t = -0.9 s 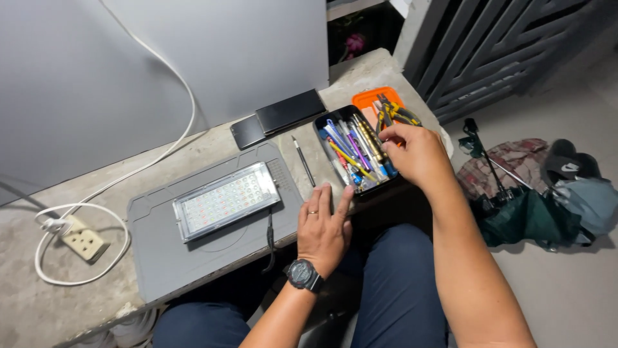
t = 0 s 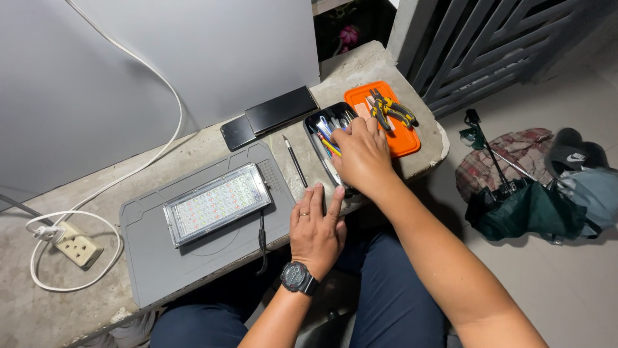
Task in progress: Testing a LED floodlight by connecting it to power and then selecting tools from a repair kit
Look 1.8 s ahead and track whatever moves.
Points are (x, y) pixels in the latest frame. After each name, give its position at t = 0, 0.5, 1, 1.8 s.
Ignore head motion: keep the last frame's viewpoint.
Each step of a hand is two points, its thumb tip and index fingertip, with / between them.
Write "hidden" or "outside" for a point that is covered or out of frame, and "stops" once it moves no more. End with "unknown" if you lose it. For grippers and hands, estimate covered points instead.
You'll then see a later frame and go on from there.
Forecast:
thin yellow tool: (333, 149) (356, 136) (363, 150) hidden
bunch of blue, purple and silver pen-like tools: (337, 128) (347, 133) (351, 139) (344, 121)
right hand: (336, 159)/(336, 143) (355, 145)/(349, 121) (366, 135)/(363, 129) (345, 147)/(346, 145)

